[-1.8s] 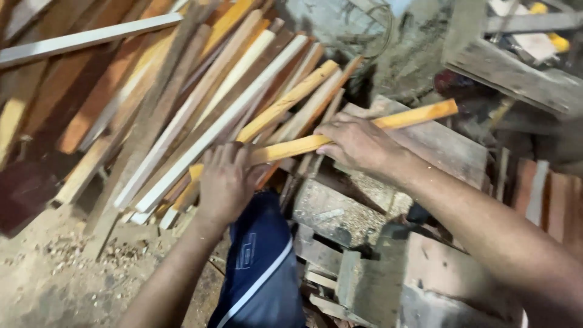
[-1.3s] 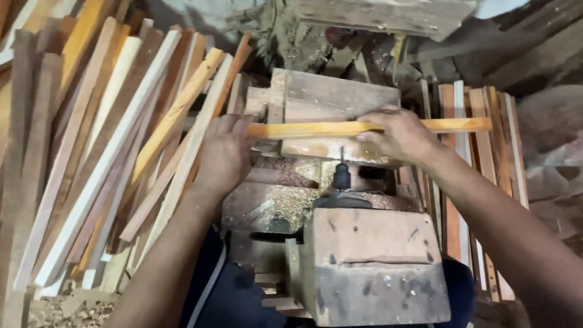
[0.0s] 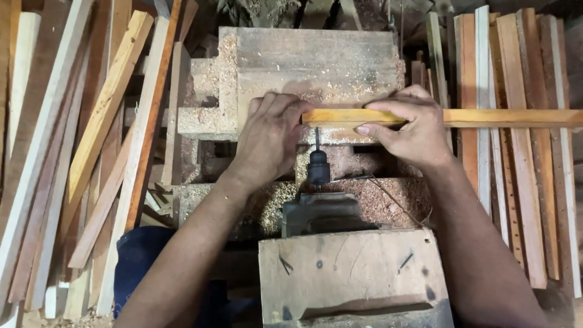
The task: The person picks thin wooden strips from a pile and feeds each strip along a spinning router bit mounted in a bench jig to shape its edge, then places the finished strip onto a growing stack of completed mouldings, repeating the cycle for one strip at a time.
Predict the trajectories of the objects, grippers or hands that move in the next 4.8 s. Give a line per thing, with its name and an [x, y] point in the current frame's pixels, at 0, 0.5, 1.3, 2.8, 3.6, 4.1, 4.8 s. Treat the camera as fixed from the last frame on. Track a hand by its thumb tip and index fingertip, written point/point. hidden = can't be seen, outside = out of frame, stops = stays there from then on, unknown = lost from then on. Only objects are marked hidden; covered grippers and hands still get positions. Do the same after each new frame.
yellow wooden strip: [460, 118] [456, 121] [449, 121] [385, 112] [350, 115] [347, 118] [331, 116]
left hand: [304, 129]/[310, 114] [303, 128]/[310, 108] [294, 132]/[299, 117] [259, 128]/[265, 110] [302, 130]/[297, 107] [301, 130]/[294, 112] [296, 130]/[288, 108]
right hand: [362, 127]/[369, 110] [354, 124]/[360, 108] [349, 129]/[355, 111] [367, 126]/[374, 103] [341, 129]/[350, 110] [342, 130]/[349, 113] [345, 128]/[353, 108]

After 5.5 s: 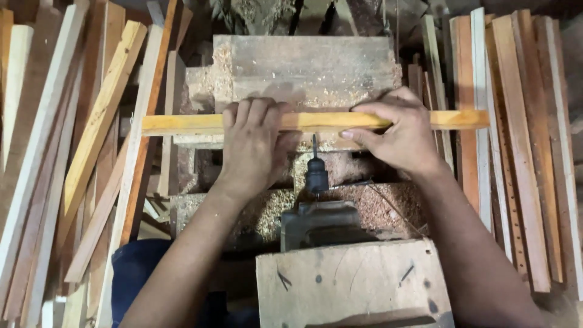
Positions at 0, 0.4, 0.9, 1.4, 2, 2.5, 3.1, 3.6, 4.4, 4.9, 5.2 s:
yellow wooden strip: [315, 120] [312, 125] [300, 122] [296, 127] [308, 121] [311, 134] [280, 126] [276, 135] [257, 129] [238, 124] [193, 126]
left hand: [295, 137]/[287, 112] [289, 139]/[282, 120] [278, 139]/[274, 118] [285, 141]/[279, 122] [288, 147]/[294, 121] [290, 150]/[294, 128] [294, 142]/[288, 120] [291, 146]/[284, 129] [292, 138]/[284, 121] [274, 150]/[272, 121] [285, 142]/[284, 117]
right hand: [344, 136]/[354, 114] [344, 138]/[352, 120] [353, 135]/[362, 113] [349, 139]/[357, 120] [360, 132]/[370, 111] [362, 144]/[371, 124] [351, 136]/[358, 116] [343, 144]/[353, 124] [348, 138]/[357, 119] [355, 130]/[363, 107] [348, 138]/[352, 111]

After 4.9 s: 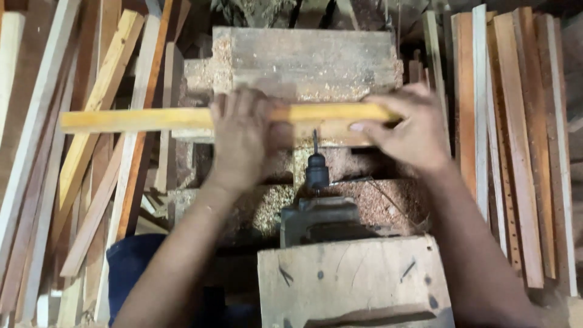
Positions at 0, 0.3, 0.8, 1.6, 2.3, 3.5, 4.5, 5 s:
yellow wooden strip: [239, 117] [192, 117] [182, 120] [164, 121] [161, 124] [146, 118] [523, 105] [500, 105]
left hand: [275, 143]/[273, 114] [286, 135]/[285, 110] [292, 131]/[290, 110] [284, 136]/[285, 112] [295, 136]/[290, 116] [287, 129]/[287, 110] [520, 190]/[526, 165] [486, 159]/[480, 136]
right hand: [357, 124]/[365, 100] [349, 131]/[354, 105] [342, 130]/[344, 109] [338, 128]/[339, 107] [337, 135]/[338, 114] [330, 120]/[329, 101] [507, 207]/[515, 191] [482, 186]/[500, 176]

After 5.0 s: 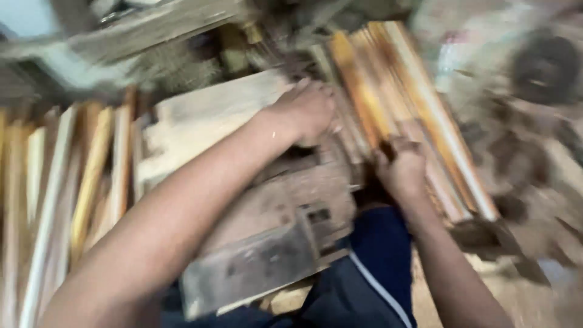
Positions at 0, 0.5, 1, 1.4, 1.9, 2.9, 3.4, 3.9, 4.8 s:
yellow wooden strip: [357, 91] [301, 112] stops
pink and reddish-brown wooden strip: [124, 169] [124, 169] [141, 173] [132, 175] [124, 164] [274, 101] [327, 112] [347, 107] [349, 109]
left hand: [332, 128]/[329, 114] [84, 203]/[79, 211] [117, 276]/[110, 282] [83, 283]/[91, 281] [72, 293]/[51, 287] [162, 174]/[153, 160] [213, 156]/[211, 141] [226, 153]/[225, 135] [223, 151]/[225, 135]
right hand: [376, 151]/[387, 140] [186, 151]/[175, 126] [102, 243]/[88, 236] [115, 251]/[88, 249] [79, 254]/[68, 245] [210, 144]/[194, 132] [264, 144]/[252, 121] [265, 139]/[261, 123] [261, 140]/[257, 124]

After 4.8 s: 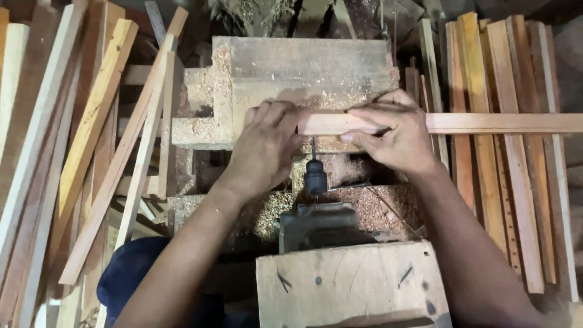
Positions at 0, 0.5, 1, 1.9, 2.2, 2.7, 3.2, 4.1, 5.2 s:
pink and reddish-brown wooden strip: [455, 123] [441, 122] [442, 127] [414, 127] [403, 120] [361, 118] [343, 124] [342, 128] [313, 120]
left hand: [301, 141]/[309, 119] [291, 142]/[295, 120] [292, 147]/[295, 124] [271, 147]/[278, 129] [276, 134]/[283, 113] [258, 142]/[261, 116] [295, 140]/[289, 112] [296, 146]/[286, 122] [290, 137]/[284, 112]
right hand: [345, 135]/[351, 113] [333, 135]/[337, 115] [332, 141]/[336, 118] [351, 142]/[358, 119] [346, 133]/[349, 107] [372, 132]/[377, 107] [346, 138]/[354, 114] [344, 143]/[354, 119] [341, 134]/[349, 111]

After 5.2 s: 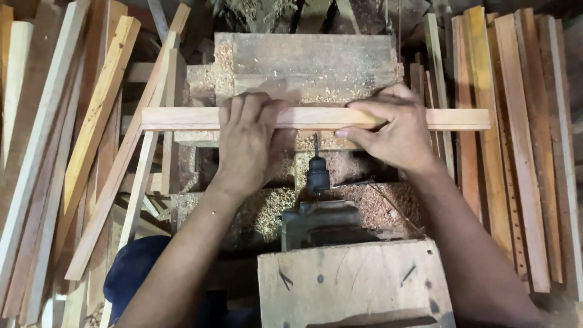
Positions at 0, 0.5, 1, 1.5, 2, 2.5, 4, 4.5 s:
pink and reddish-brown wooden strip: [316, 118] [310, 122] [300, 115] [294, 121] [286, 115] [277, 122] [252, 119] [186, 117]
left hand: [292, 134]/[286, 109] [287, 136]/[279, 113] [272, 136]/[266, 108] [291, 136]/[281, 111] [279, 131]/[272, 108] [295, 136]/[284, 112] [283, 137]/[279, 116] [299, 134]/[299, 102]
right hand: [344, 132]/[352, 108] [341, 132]/[350, 111] [349, 131]/[356, 101] [354, 133]/[361, 111] [357, 131]/[365, 103] [351, 133]/[358, 110] [352, 131]/[359, 106] [347, 133]/[348, 105]

